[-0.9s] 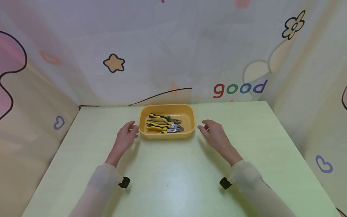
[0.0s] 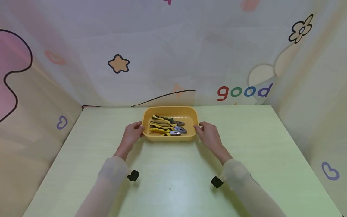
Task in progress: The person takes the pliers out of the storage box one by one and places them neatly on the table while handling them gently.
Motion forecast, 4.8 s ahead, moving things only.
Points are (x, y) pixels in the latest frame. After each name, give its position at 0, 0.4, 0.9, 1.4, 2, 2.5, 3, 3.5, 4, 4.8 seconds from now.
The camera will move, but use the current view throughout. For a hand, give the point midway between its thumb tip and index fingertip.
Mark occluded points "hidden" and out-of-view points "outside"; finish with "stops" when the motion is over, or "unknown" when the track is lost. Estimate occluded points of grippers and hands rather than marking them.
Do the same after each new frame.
yellow plastic storage box: (170, 124) (171, 124) (170, 124) (172, 126) (173, 129) (175, 133) (176, 137) (177, 140) (176, 139) (177, 145)
yellow and black needle-nose pliers: (168, 131) (169, 132) (168, 132) (169, 134) (171, 138) (173, 141) (174, 145) (174, 149) (172, 148) (174, 154)
yellow-handled combination pliers with dark jaws: (170, 127) (170, 127) (170, 127) (171, 129) (173, 133) (174, 137) (176, 140) (176, 143) (175, 142) (176, 149)
left hand: (147, 124) (148, 124) (148, 124) (149, 125) (151, 129) (152, 133) (153, 137) (153, 140) (152, 137) (152, 143)
right hand: (196, 125) (196, 127) (197, 129) (200, 131) (202, 134) (204, 138) (206, 141) (207, 144) (205, 145) (207, 152)

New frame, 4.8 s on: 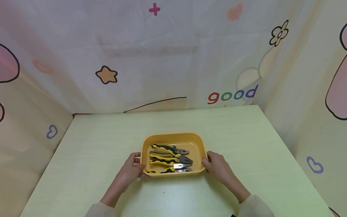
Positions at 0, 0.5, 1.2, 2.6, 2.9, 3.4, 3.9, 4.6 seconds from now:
yellow plastic storage box: (174, 154) (174, 155) (174, 155) (174, 161) stops
left hand: (147, 155) (147, 155) (148, 155) (147, 158) (154, 160) (167, 161) (169, 166) (168, 169)
right hand: (204, 158) (205, 158) (205, 159) (202, 161) (202, 156) (202, 151) stops

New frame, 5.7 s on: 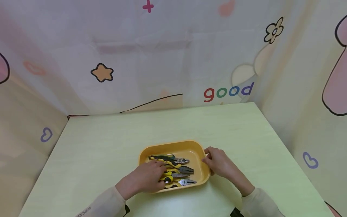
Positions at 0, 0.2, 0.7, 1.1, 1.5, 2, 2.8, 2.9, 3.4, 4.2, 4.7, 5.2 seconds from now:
yellow and black needle-nose pliers: (170, 175) (170, 175) (170, 174) (169, 170) (166, 158) (158, 146) (131, 127) (128, 126) (126, 122) (131, 118) (134, 117) (138, 117)
left hand: (167, 171) (168, 172) (171, 171) (170, 170) (166, 160) (160, 145) (137, 127) (135, 125) (133, 121) (138, 117) (141, 117) (143, 117)

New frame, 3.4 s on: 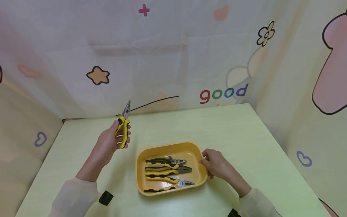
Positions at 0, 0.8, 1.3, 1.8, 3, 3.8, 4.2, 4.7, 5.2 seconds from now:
yellow and black needle-nose pliers: (123, 124) (133, 120) (136, 119) (139, 118) (148, 119) (150, 121) (151, 123) (152, 122) (149, 123)
left hand: (130, 123) (135, 120) (137, 119) (140, 120) (143, 123) (145, 124) (146, 125) (147, 129) (147, 131)

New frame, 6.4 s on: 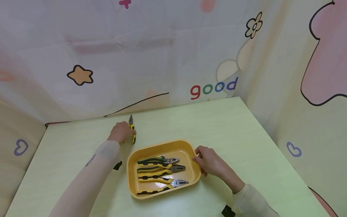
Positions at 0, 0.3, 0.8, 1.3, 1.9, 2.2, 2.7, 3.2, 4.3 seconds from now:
left hand: (137, 133) (137, 133) (136, 133) (133, 131) (148, 131) (156, 142) (160, 154) (162, 162) (162, 168)

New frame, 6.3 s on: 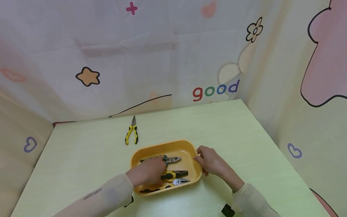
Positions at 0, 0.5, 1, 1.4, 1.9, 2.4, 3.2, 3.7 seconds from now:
yellow-handled combination pliers with dark jaws: (169, 175) (169, 174) (171, 166) (177, 167) (181, 167) (184, 169) (182, 161) (173, 153)
left hand: (166, 174) (166, 173) (170, 169) (175, 167) (179, 164) (180, 164) (179, 161) (170, 155)

